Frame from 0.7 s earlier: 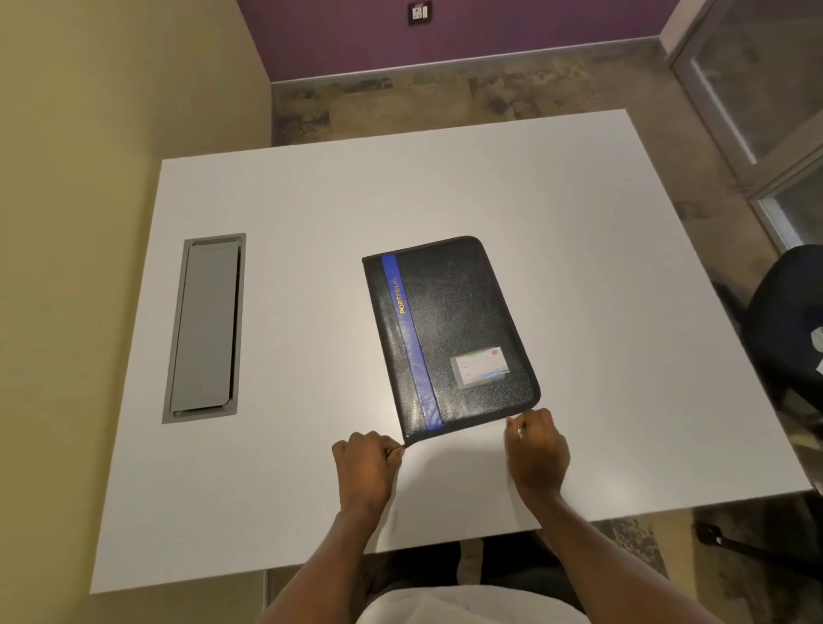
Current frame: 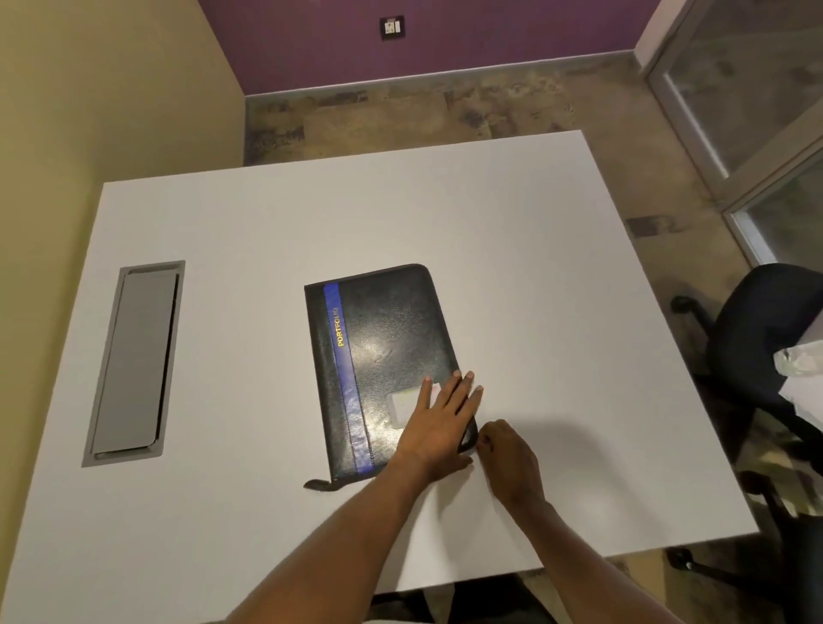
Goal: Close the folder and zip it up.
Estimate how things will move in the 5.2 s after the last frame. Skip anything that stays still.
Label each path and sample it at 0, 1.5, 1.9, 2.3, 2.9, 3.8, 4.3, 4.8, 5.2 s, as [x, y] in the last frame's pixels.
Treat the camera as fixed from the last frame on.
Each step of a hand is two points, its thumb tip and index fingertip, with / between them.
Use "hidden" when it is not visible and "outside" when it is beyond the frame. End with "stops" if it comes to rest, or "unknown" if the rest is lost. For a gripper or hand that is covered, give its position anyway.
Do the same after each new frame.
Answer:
black zippered portfolio folder with blue stripe: [385, 368] [389, 365] [387, 359] [387, 359] [388, 351] [380, 351] [384, 346] [388, 371] [390, 376]
left hand: [470, 457]/[475, 387] [476, 439]/[465, 396] [451, 312]/[410, 266] [448, 296]/[409, 259] [454, 308]/[424, 269] [458, 309]/[442, 278] [432, 297]/[411, 269] [363, 351]/[326, 324] [343, 390]/[313, 377]
right hand: [484, 441]/[485, 452] [445, 296]/[454, 298] [445, 298]/[453, 300] [446, 293]/[453, 295] [422, 257]/[422, 258] [338, 264]/[342, 260] [357, 246]/[351, 237] [422, 331]/[436, 298] [430, 390]/[451, 378]

